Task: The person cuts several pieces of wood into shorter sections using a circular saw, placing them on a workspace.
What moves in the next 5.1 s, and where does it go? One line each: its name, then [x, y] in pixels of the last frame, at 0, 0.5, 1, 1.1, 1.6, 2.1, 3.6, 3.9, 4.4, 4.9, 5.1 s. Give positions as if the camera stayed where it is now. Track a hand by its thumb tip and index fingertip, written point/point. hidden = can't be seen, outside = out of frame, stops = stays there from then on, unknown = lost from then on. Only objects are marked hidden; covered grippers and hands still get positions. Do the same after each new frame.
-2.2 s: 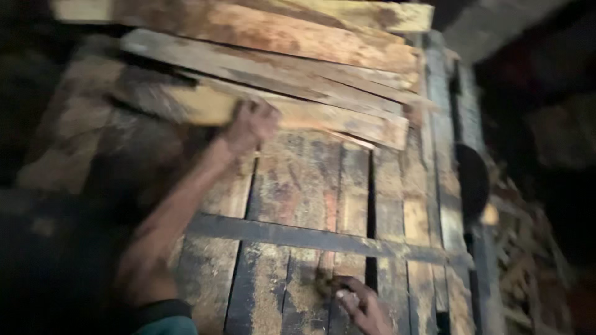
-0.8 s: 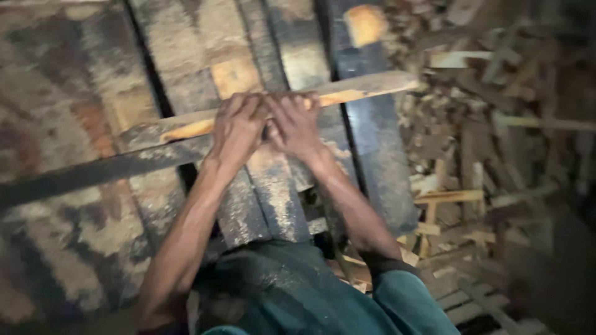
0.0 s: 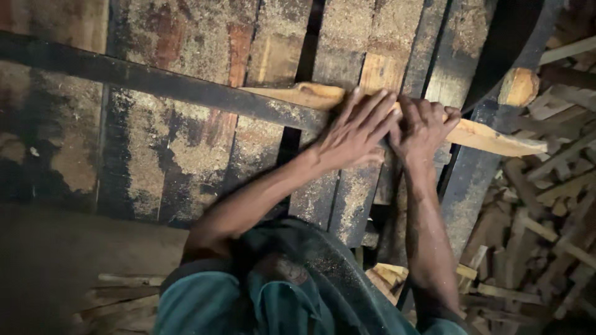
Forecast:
tan wood slab with tapered ends: [396, 114] [388, 116] [380, 117] [381, 121] [398, 105] [391, 89] [394, 123] [400, 122] [399, 95] [386, 139] outside
wooden sliding saw table with dark fence: [186, 51] [186, 51] [186, 51] [179, 48] [242, 37] [223, 8] [182, 47] [183, 43] [264, 38] [184, 56] [140, 55]
left hand: [381, 161]/[390, 106] [363, 236]/[362, 199] [363, 131]/[381, 105] [363, 139]/[377, 108] [376, 133]/[394, 82] [394, 108]/[401, 73] [344, 142]/[356, 97] [348, 145]/[350, 96] [356, 128]/[356, 68] [322, 126]/[320, 107] [256, 31]/outside
right hand: [390, 109]/[402, 94] [374, 116]/[398, 99] [371, 127]/[392, 112] [367, 126]/[389, 111] [384, 108]/[408, 86] [407, 101]/[429, 80] [369, 121]/[389, 111] [364, 126]/[390, 107] [370, 97]/[388, 81] [357, 153]/[385, 134] [339, 190]/[368, 177]

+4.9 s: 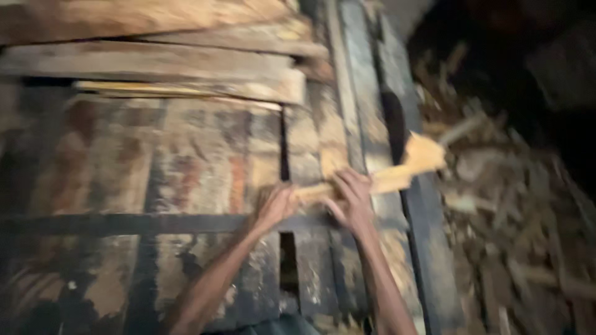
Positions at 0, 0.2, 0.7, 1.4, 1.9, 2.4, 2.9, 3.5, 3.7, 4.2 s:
tan wood slab with tapered ends: [340, 188] [225, 73] hidden hidden hidden hidden hidden hidden hidden hidden
grey-beige wooden plank: [154, 65] [154, 65] [146, 40] [292, 176] [307, 193] [298, 140] [312, 192] [325, 123] [321, 165] [310, 185]
wooden sliding saw table with dark fence: [200, 181] [175, 185] [191, 164] [205, 160] [205, 160] [197, 157] [216, 179] [184, 184] stops
left hand: [299, 199]/[293, 188] [242, 152]/[225, 125] [143, 53]/[145, 33] [279, 173]/[280, 165] [297, 225]/[297, 183] [302, 183]/[304, 129] [313, 201]/[302, 189] [352, 185]/[343, 163] [304, 208]/[294, 187] [271, 206]/[270, 179]
right hand: [324, 200]/[334, 180] [320, 220]/[333, 202] [298, 207]/[301, 200] [299, 185]/[316, 165] [323, 199]/[335, 181] [320, 153]/[332, 140] [346, 202]/[363, 188] [349, 162]/[375, 144] [315, 178]/[334, 162] [307, 193]/[320, 178]

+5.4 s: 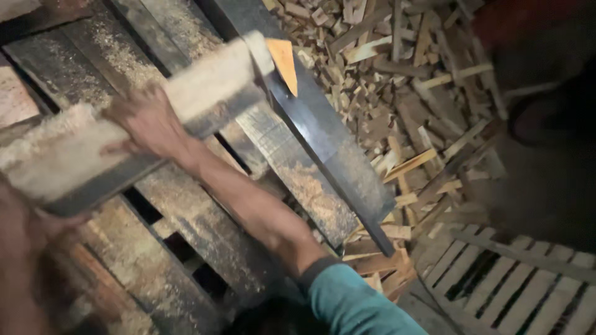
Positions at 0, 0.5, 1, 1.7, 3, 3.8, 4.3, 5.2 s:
grey-beige wooden plank: [126, 126] [244, 200] hidden hidden hidden hidden hidden hidden
pale sawdust-covered plank: outside outside outside [37, 243] [131, 161] [209, 211] [176, 184] [178, 191]
wooden sliding saw table with dark fence: [74, 205] outside outside [51, 321] [40, 240] [44, 253] stops
left hand: [106, 252]/[25, 239] [69, 275]/[43, 247] outside [46, 292]/outside [140, 208]/[78, 158] [200, 215]/[182, 210] [169, 250]/[134, 244] [153, 227]/[118, 213]
right hand: [106, 159]/[105, 118] [239, 209]/[244, 201] [408, 297]/[415, 303] [127, 327]/[129, 303] [147, 162]/[150, 134] [260, 230]/[241, 168] [172, 198]/[182, 166] [180, 198]/[187, 172]

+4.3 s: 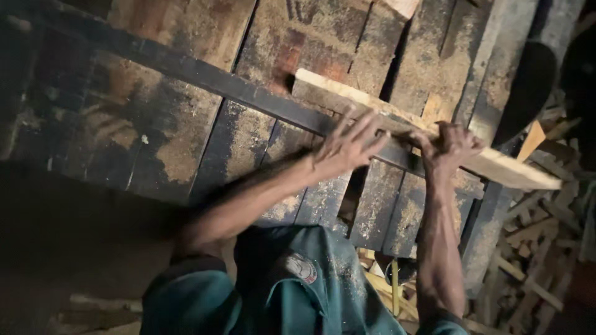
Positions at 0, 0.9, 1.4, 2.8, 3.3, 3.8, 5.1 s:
pale sawdust-covered plank: [424, 130] [407, 124] [435, 129] hidden hidden hidden hidden
orange-brown slab with bark: hidden hidden hidden outside outside [409, 166] [452, 161]
wooden sliding saw table with dark fence: [279, 65] [279, 65] [319, 68] [306, 83] [314, 105] [359, 124] [317, 68]
left hand: [371, 154]/[386, 132] [343, 127]/[365, 101] [351, 112]/[346, 85] outside outside [385, 158]/[410, 138] [401, 139]/[394, 129]
right hand: [414, 135]/[440, 127] [398, 136]/[423, 131] [415, 134]/[440, 124] unknown

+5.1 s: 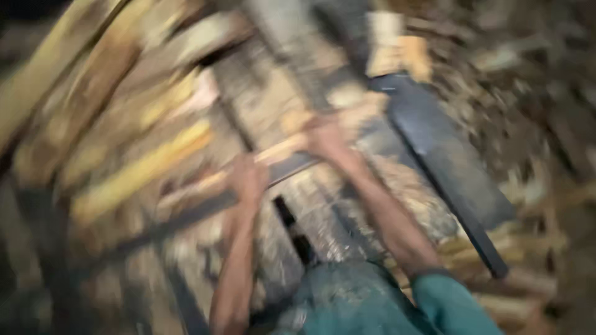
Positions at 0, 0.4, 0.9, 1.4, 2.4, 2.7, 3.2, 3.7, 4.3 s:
orange-brown slab with bark: [275, 154] [285, 157] [231, 149] [257, 176] [263, 154] [263, 149] [281, 144] [297, 144] [284, 154]
wooden sliding saw table with dark fence: [191, 186] [199, 195] [199, 195] [199, 195] [214, 190] [213, 196] [188, 203] [192, 209] [192, 209]
left hand: [266, 163]/[256, 164] [282, 161]/[264, 154] [276, 187]/[262, 176] [252, 216]/[217, 189] [248, 199]/[216, 164] [246, 198]/[217, 160] [263, 202]/[231, 168] [272, 181]/[251, 159] [285, 187]/[247, 169]
right hand: [298, 151]/[307, 133] [343, 168]/[358, 152] [242, 155]/[259, 132] [272, 180]/[273, 163] [260, 155]/[261, 136] [255, 158]/[258, 136] [278, 155]/[277, 143] [299, 157]/[307, 136] [290, 157]/[297, 138]

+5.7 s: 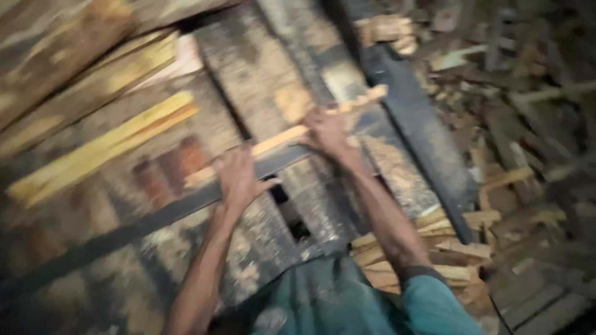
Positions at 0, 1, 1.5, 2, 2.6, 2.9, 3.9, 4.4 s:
narrow yellow wood strip: [104, 149] [219, 181] [309, 149] [296, 118] [318, 160] [355, 123] [282, 154] [286, 142]
wooden sliding saw table with dark fence: [172, 172] [152, 214] [152, 214] [147, 187] [183, 206] [183, 206] [183, 206] [194, 192]
left hand: [273, 182]/[246, 148] [222, 200]/[207, 177] [315, 179]/[290, 146] [307, 153]/[279, 115] [311, 168]/[299, 157] [332, 147]/[320, 136] [296, 183]/[267, 156] [291, 176]/[257, 152]
right hand: [295, 143]/[302, 124] [227, 189]/[229, 160] [312, 155]/[315, 138] [302, 126]/[303, 106] [357, 165]/[365, 149] [345, 143]/[336, 115] [283, 162]/[285, 144] [286, 150]/[292, 129]

